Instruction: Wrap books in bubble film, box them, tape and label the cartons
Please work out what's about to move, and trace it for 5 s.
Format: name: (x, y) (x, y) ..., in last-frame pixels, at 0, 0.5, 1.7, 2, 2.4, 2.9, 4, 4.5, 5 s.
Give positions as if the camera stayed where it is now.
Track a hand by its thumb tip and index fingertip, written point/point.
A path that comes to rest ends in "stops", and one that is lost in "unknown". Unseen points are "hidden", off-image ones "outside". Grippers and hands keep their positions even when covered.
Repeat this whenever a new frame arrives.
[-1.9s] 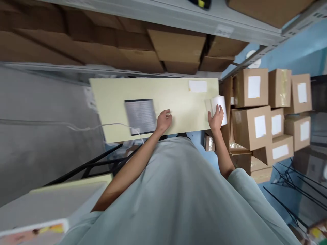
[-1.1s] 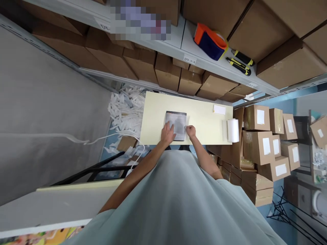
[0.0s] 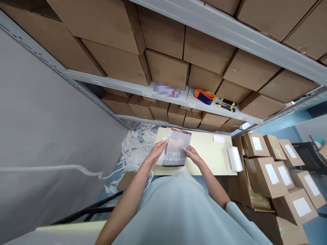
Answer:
book wrapped in bubble film: (176, 148) (190, 143) (172, 145) (167, 144) (169, 142) (165, 141) stops
left hand: (169, 140)/(171, 144) (183, 137)/(182, 139) (165, 141)/(163, 141) unknown
right hand: (181, 148)/(182, 147) (199, 142)/(197, 140) (177, 143)/(179, 142) (172, 143)/(173, 141) (172, 142)/(174, 141) (169, 140)/(174, 137) outside unknown

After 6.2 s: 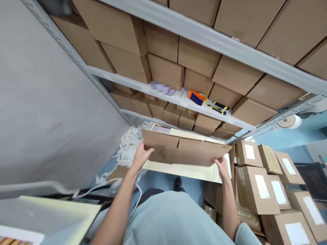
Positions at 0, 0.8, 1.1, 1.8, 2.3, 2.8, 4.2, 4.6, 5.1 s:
long brown cardboard carton: (185, 150) (181, 135) (180, 133) (184, 128) (177, 119) (173, 120) (181, 130) (181, 126) (184, 133)
left hand: (154, 150)/(152, 144) (170, 135)/(171, 131) (170, 138)/(173, 129) (176, 130)/(176, 125) (174, 121)/(176, 116) (174, 122)/(176, 114) (176, 134)/(178, 134) (177, 129)/(174, 118) (175, 137)/(174, 134)
right hand: (214, 159)/(216, 155) (209, 154)/(207, 152) (205, 146)/(208, 147) (202, 140)/(201, 141) (201, 132)/(201, 132) (198, 129)/(200, 129) (202, 135)/(203, 143) (202, 135)/(213, 130) (203, 138)/(204, 139)

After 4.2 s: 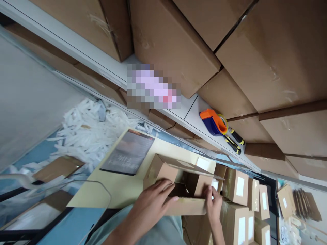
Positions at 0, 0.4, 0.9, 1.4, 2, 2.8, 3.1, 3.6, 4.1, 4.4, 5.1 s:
long brown cardboard carton: (181, 185) (185, 188) (181, 187) (186, 173) (182, 181) (176, 180) (175, 181) (178, 185) (180, 183) stops
orange and blue tape dispenser: (213, 122) (213, 122) (213, 122) (213, 122) (213, 122) (213, 122) (213, 122) (213, 122) (213, 119) (213, 134) (196, 223)
left hand: (173, 194)/(175, 191) (177, 189)/(178, 171) (170, 195)/(168, 187) (181, 180)/(177, 173) (179, 186)/(179, 181) (171, 182)/(170, 178) (171, 181)/(170, 177) (186, 177)/(186, 173) (209, 152)/(213, 141) (203, 180)/(204, 170) (187, 241)/(184, 216)
right hand: (209, 188)/(205, 194) (209, 186)/(222, 177) (209, 193)/(209, 189) (208, 175)/(208, 173) (205, 187)/(204, 185) (199, 184)/(201, 183) (199, 185)/(199, 183) (199, 176)/(199, 170) (212, 132)/(215, 124) (211, 151)/(211, 142) outside/(188, 225)

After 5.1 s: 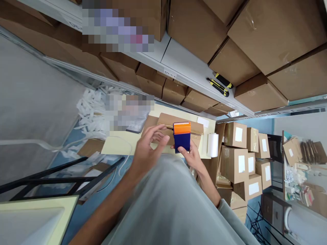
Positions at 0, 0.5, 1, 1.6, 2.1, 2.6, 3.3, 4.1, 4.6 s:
orange and blue tape dispenser: (182, 137) (174, 146) (168, 151) (191, 143) (188, 133) (187, 132) (187, 135) (221, 142) (212, 141)
left hand: (168, 136)/(167, 127) (167, 139)/(169, 140) (162, 141)/(160, 140) (133, 127)/(131, 127) (141, 122)/(140, 121) (152, 123)/(150, 124) (159, 126)/(159, 127) (157, 126)/(155, 125) (157, 127)/(154, 125)
right hand: (178, 147)/(177, 140) (172, 159)/(182, 157) (170, 162)/(175, 154) (192, 149)/(197, 147) (188, 136)/(192, 136) (188, 134)/(191, 135) (188, 138)/(192, 137) (223, 144)/(224, 145) (211, 144)/(215, 143)

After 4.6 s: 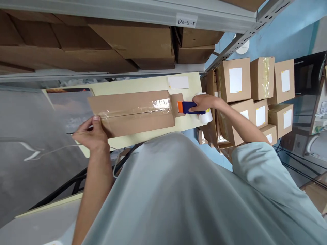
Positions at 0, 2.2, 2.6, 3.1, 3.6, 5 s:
long brown cardboard carton: (134, 114) (127, 114) (133, 113) (131, 113) (129, 118) (122, 117)
orange and blue tape dispenser: (192, 108) outside stops
left hand: (97, 117)/(95, 116) (108, 119)/(82, 111) (104, 114)/(105, 113) (123, 109)/(98, 96) (84, 115)/(98, 116) unknown
right hand: (189, 113)/(196, 109) (135, 112)/(165, 99) (163, 103)/(168, 95) (132, 105)/(153, 90) (160, 102)/(165, 96) (170, 126)/(168, 116)

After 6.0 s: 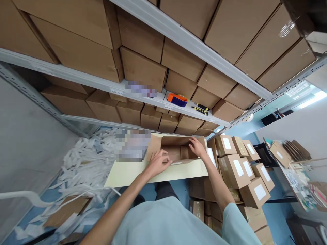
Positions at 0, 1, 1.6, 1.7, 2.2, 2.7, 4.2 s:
book wrapped in bubble film: (134, 146) (134, 146) (136, 145) (137, 144) (131, 144) (159, 136) (176, 155)
long brown cardboard carton: (178, 150) (176, 153) (177, 153) (176, 154) (177, 153) (183, 155) (181, 153)
left hand: (171, 160)/(168, 162) (164, 167)/(167, 162) (146, 149)/(141, 146) (147, 150)/(143, 145) (139, 147)/(138, 143) (153, 138)/(153, 136) (161, 153)/(159, 145)
right hand: (190, 145)/(188, 139) (185, 140)/(184, 138) (174, 163)/(173, 160) (173, 163)/(173, 161) (174, 163)/(172, 161) (180, 146)/(179, 142) (184, 147)/(182, 144)

